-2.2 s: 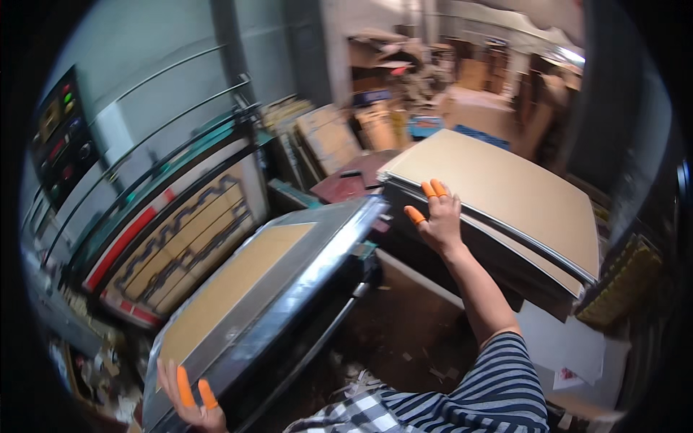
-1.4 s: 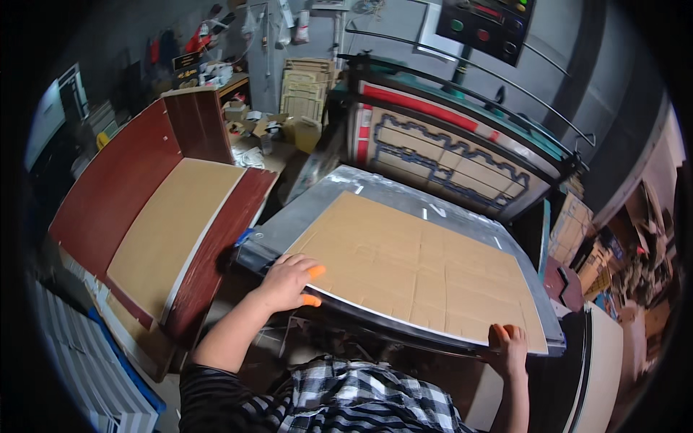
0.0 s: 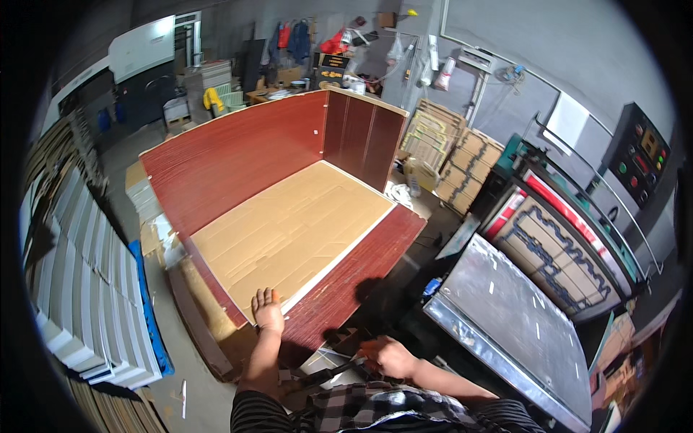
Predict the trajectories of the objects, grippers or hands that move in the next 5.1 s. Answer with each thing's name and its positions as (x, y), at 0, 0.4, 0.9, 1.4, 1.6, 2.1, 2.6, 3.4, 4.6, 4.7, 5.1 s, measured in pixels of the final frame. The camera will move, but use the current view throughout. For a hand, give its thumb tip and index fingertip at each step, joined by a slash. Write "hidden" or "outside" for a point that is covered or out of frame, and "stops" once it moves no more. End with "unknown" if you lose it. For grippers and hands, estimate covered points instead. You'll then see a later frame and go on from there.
left hand: (276, 300)/(273, 292) (282, 291)/(269, 264) (475, 273)/(484, 258) (503, 302)/(512, 290) (508, 303)/(519, 288) (485, 326)/(489, 300) (496, 319)/(492, 295) (516, 338)/(515, 315) (518, 356)/(517, 338) (517, 357)/(519, 337) (527, 351)/(523, 332)
right hand: (371, 361)/(367, 357) (518, 378)/(525, 366) unknown

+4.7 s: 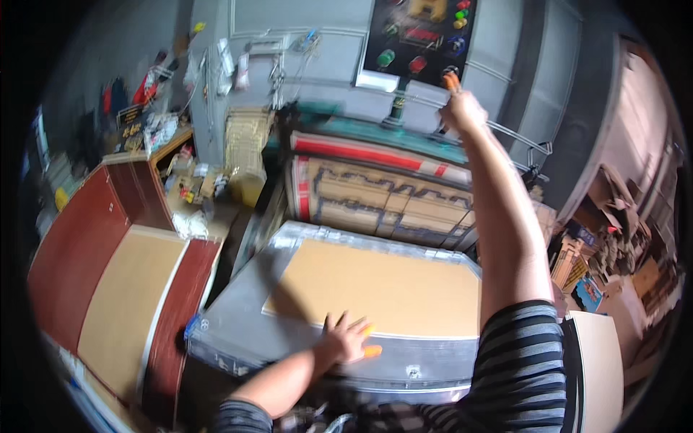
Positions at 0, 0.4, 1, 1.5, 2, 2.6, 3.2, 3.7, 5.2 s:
brown cardboard sheet: (388, 290) (384, 292) hidden hidden hidden (386, 305) (343, 355) (91, 308) (118, 314)
brown cardboard sheet: (598, 368) (598, 368) (598, 368) (598, 368) (598, 368) (598, 368) (598, 368) (598, 368) (599, 392)
left hand: (375, 352)/(370, 328) (382, 343)/(374, 319) (416, 260)/(420, 245) (372, 351)/(380, 338) (405, 349)/(409, 335) (302, 335)/(288, 309) (221, 347)/(223, 344) unknown
right hand: (443, 110)/(448, 86) (463, 134)/(472, 91) (572, 368)/(592, 355) (568, 393)/(583, 391) (575, 323)/(591, 311) (446, 353)/(457, 334) (477, 398)/(472, 388) (198, 302)/(177, 286) (575, 412)/(593, 410)

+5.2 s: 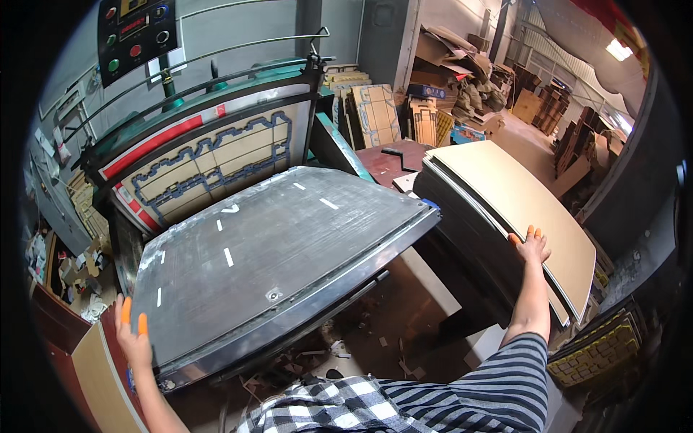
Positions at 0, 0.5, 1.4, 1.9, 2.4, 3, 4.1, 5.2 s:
brown cardboard sheet: (522, 206) (537, 171) (205, 267) (207, 253) (224, 241) (211, 238) (228, 195) hidden
left hand: (138, 319)/(126, 301) (167, 314)/(159, 298) (190, 323)/(173, 309) (190, 317)/(172, 306) (189, 320)/(171, 309) (253, 295)/(237, 278) (197, 207)/(196, 197) (225, 291)/(220, 280)
right hand: (514, 235)/(535, 226) (551, 185)/(556, 185) (293, 251)/(278, 252) (279, 253)/(268, 237) (286, 249)/(296, 233) (235, 184)/(234, 152) (271, 168)/(252, 128) (483, 196)/(498, 189)

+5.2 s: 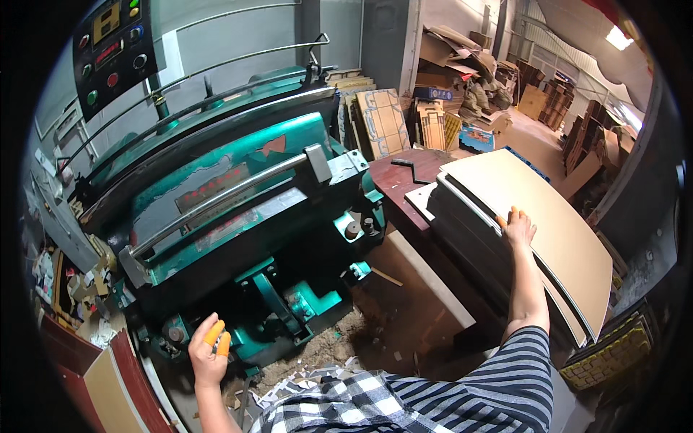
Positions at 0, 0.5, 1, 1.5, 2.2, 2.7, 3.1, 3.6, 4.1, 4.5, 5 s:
brown cardboard sheet: hidden (198, 220) (229, 284) (185, 343) hidden (126, 423) (122, 430) stops
brown cardboard sheet: (541, 222) (541, 222) (541, 222) (541, 222) (541, 222) (541, 222) (541, 222) (541, 222) (542, 220) (465, 137) (216, 284)
left hand: (227, 333)/(221, 321) (163, 310)/(152, 293) (214, 353)/(191, 336) (143, 381)/(142, 369) unknown
right hand: (502, 216)/(517, 206) (337, 150)/(346, 125) (338, 294)/(335, 265) (367, 309)/(341, 301) (119, 391)/(107, 387) (198, 428)/(182, 421) (442, 219)/(448, 201) (523, 250)/(538, 243) (519, 248)/(527, 236) (509, 166)/(505, 150) (284, 282)/(264, 280)

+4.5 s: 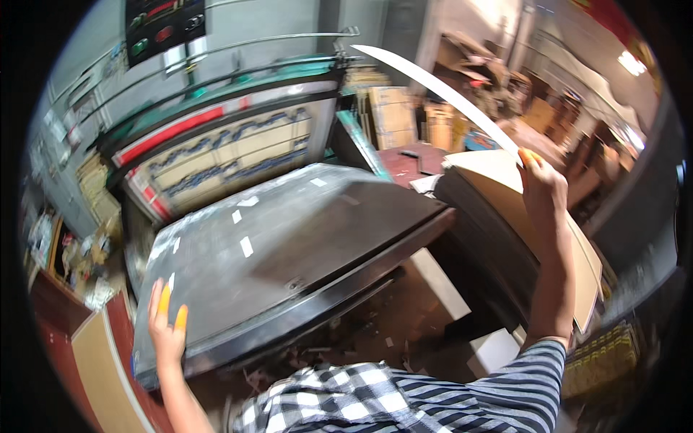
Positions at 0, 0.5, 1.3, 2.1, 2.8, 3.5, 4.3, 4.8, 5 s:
brown cardboard sheet: (504, 141) (266, 240) (257, 227) (261, 227) (249, 230) (246, 229) hidden hidden hidden
left hand: (182, 308)/(169, 283) (195, 317)/(176, 299) (208, 298)/(194, 287) (215, 303)/(195, 288) (272, 282)/(258, 264) (274, 291)/(256, 271) (220, 137)/(217, 126) (277, 279)/(274, 264) (260, 291)/(257, 274)
right hand: (526, 169)/(525, 156) (321, 250)/(301, 247) (287, 251)/(270, 246) (314, 234)/(327, 222) (292, 162)/(296, 137) (228, 40)/(221, 15) (487, 195)/(496, 174) (516, 241)/(537, 229) (514, 238)/(535, 228)

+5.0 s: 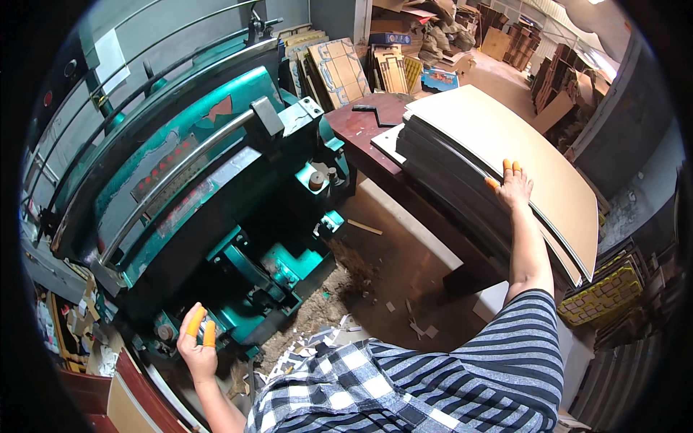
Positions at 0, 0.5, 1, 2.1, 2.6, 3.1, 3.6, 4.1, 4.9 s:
brown cardboard sheet: hidden hidden (224, 247) hidden hidden outside stops
brown cardboard sheet: (518, 160) (518, 160) (518, 160) (518, 160) (518, 160) (518, 160) (519, 165) (511, 116) (166, 295)
left hand: (211, 325)/(201, 309) (169, 367)/(152, 352) (178, 341)/(153, 329) unknown
right hand: (486, 179)/(508, 162) (418, 101)/(432, 85) (291, 241)/(289, 212) (116, 403)/(108, 408) outside (228, 371)/(207, 364) (482, 176)/(510, 159) (510, 131)/(517, 129) (228, 282)/(210, 283)

